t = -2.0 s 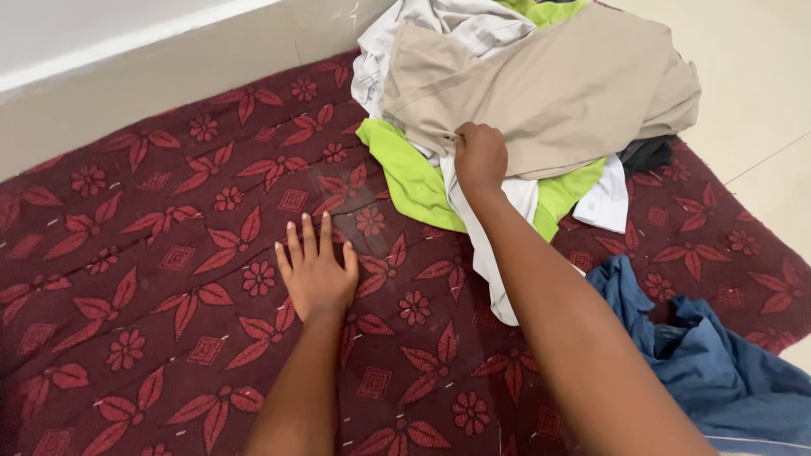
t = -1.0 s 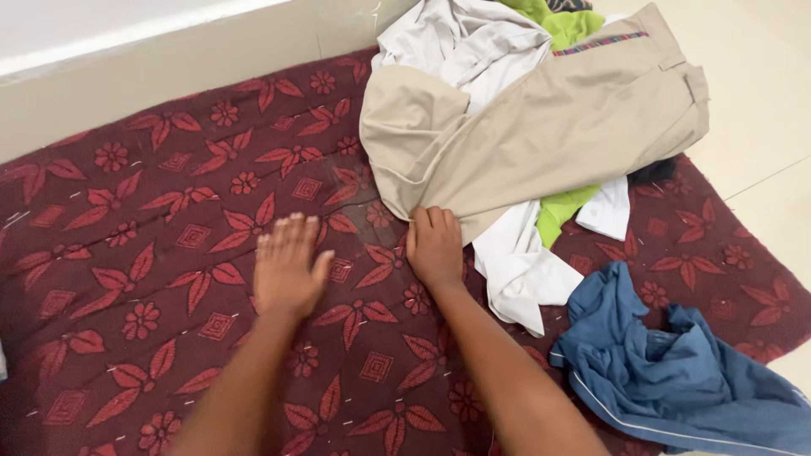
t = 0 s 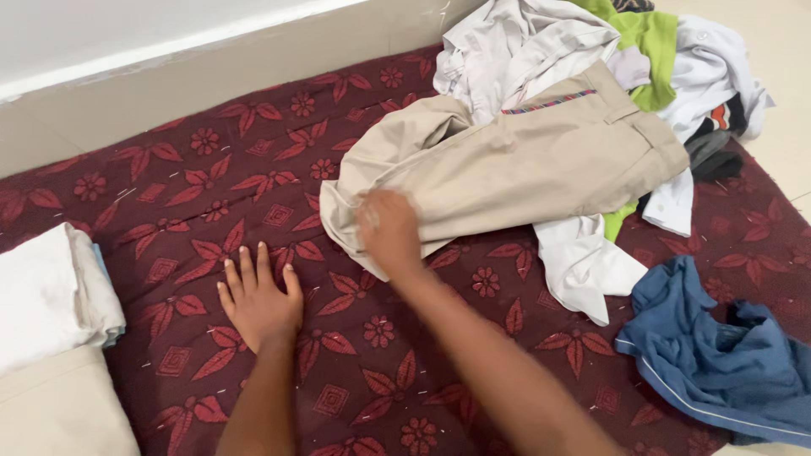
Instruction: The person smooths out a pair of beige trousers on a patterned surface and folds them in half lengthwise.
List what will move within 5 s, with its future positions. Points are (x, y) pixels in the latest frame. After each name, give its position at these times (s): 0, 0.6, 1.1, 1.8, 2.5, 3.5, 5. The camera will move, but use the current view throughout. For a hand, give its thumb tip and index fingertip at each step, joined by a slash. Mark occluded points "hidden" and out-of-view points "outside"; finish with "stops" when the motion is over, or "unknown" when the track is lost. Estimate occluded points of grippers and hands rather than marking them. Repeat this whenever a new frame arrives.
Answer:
beige trousers: (507, 171) (510, 175) (374, 178) (369, 176) (372, 175) (376, 189) (364, 181)
left hand: (287, 267)/(257, 243) (288, 266)/(256, 245) (291, 267)/(257, 251) (291, 267)/(257, 253) (286, 290)/(241, 270) (283, 289)/(228, 267) (280, 287)/(229, 267)
right hand: (359, 211)/(362, 196) (399, 184)/(407, 166) (320, 162)/(319, 116) (359, 233)/(369, 199) (360, 229)/(369, 202) (378, 274)/(364, 269) (270, 239)/(263, 171)

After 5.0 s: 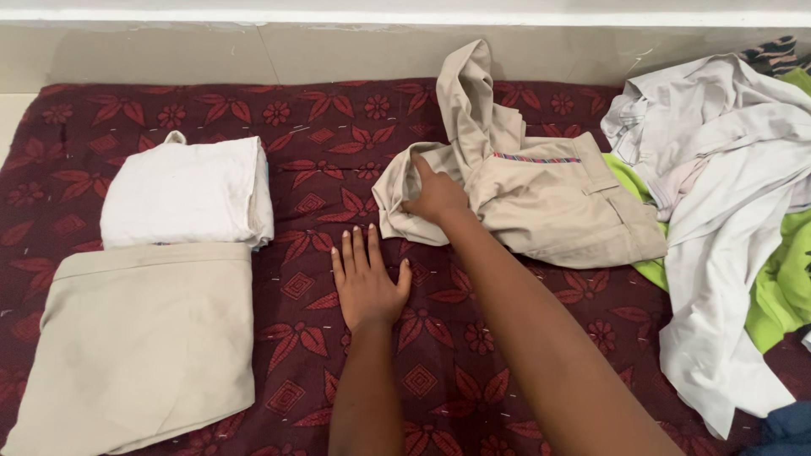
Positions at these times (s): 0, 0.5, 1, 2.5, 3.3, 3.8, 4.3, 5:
beige trousers: (507, 190) (506, 187) (448, 189) (451, 199) (448, 205) (460, 176) (435, 87) (428, 204)
left hand: (403, 261)/(367, 225) (403, 261)/(367, 225) (406, 260)/(367, 237) (352, 245)/(328, 212) (363, 282)/(343, 268) (341, 155)/(359, 146) (299, 71)/(268, 54) (319, 280)/(296, 267)
right hand: (402, 213)/(418, 150) (434, 132)/(446, 120) (501, 170)/(539, 135) (487, 278)/(505, 254) (495, 270)/(516, 246) (553, 159)/(564, 165) (584, 80)/(607, 59) (605, 235)/(584, 231)

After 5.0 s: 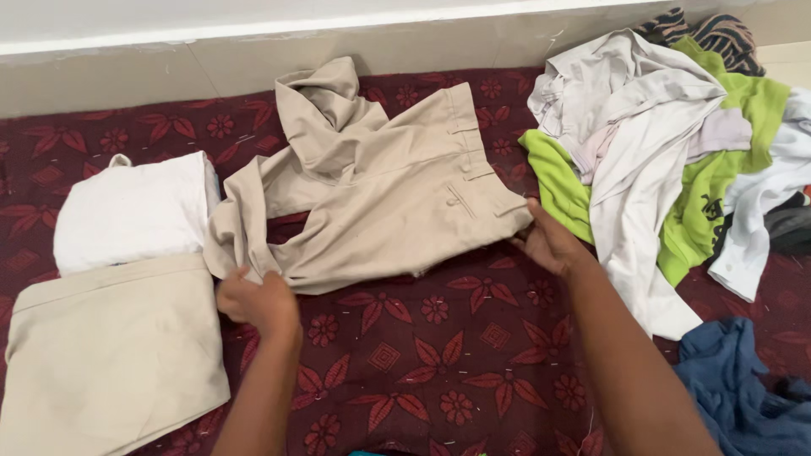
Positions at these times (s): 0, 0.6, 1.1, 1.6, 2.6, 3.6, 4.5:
left hand: (270, 276)/(246, 266) (357, 251)/(342, 224) stops
right hand: (530, 202)/(515, 200) (512, 231)/(524, 218) (487, 219)/(500, 183) (420, 232)/(434, 197) (514, 237)/(530, 223) (483, 129)/(488, 138) (411, 198)/(435, 172)

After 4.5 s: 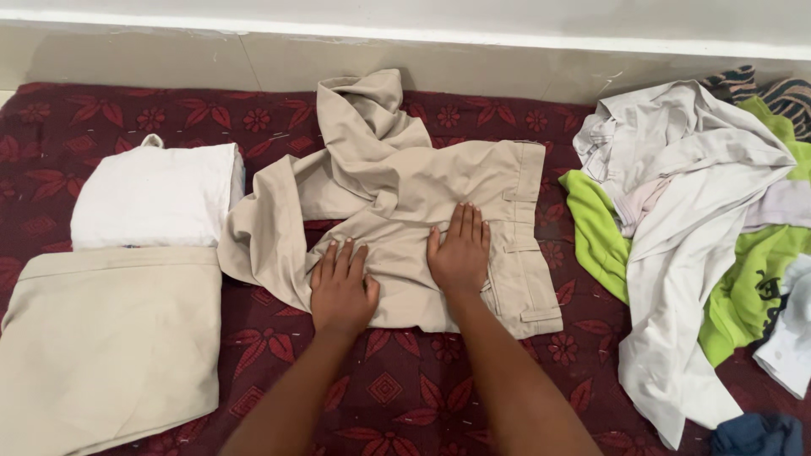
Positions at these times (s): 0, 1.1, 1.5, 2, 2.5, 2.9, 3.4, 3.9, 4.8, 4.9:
beige trousers: (393, 215) (386, 218) (381, 218) (379, 209) (378, 213) (379, 220) (375, 212) (375, 206) (373, 213) (373, 213)
left hand: (370, 271)/(361, 241) (204, 159)/(160, 132) (339, 130)/(283, 118) (224, 112)/(228, 91) (303, 122)/(323, 125) (363, 158)/(354, 158) (249, 96)/(245, 94) (206, 78)/(151, 63) (384, 258)/(348, 224) (384, 258)/(348, 222)

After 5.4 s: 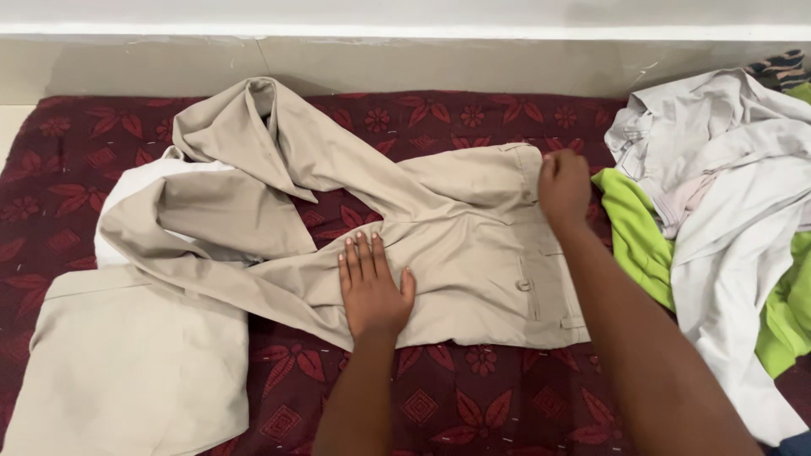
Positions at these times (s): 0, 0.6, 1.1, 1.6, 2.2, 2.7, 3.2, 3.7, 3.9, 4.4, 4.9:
beige trousers: (395, 222) (393, 219) (391, 221) (391, 221) (391, 221) (396, 223) (413, 228) (435, 231) stops
left hand: (405, 269)/(370, 233) (404, 267)/(370, 231) (403, 267)/(370, 231) (400, 268)/(368, 231) (400, 270)/(368, 234) (400, 267)/(369, 232) (417, 316)/(385, 270) (354, 281)/(315, 247) (349, 281)/(314, 250) (348, 283)/(327, 248) (345, 283)/(324, 250)
right hand: (542, 161)/(549, 161) (548, 153)/(566, 155) (516, 200)/(554, 165) (546, 228)/(569, 211) (548, 264)/(571, 253) (548, 258)/(570, 253) (565, 262)/(588, 247) (596, 268)/(618, 260) (597, 268)/(617, 262) (438, 279)/(458, 241) (504, 265)/(534, 237)

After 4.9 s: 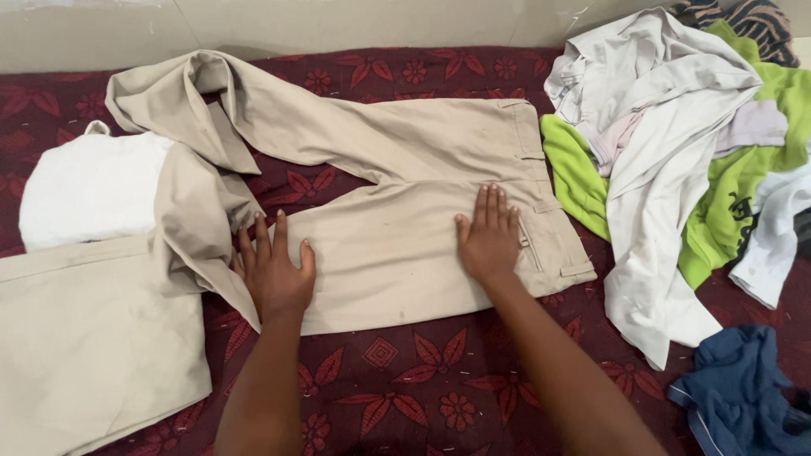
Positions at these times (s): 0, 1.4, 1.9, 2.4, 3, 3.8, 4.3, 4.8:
left hand: (305, 244)/(280, 213) (304, 237)/(284, 212) (213, 194)/(189, 164) (119, 184)/(48, 152) (147, 255)/(138, 236) (174, 192)/(155, 197) (185, 245)/(177, 219) (159, 279)/(139, 282)
right hand: (460, 215)/(486, 186) (450, 222)/(470, 192) stops

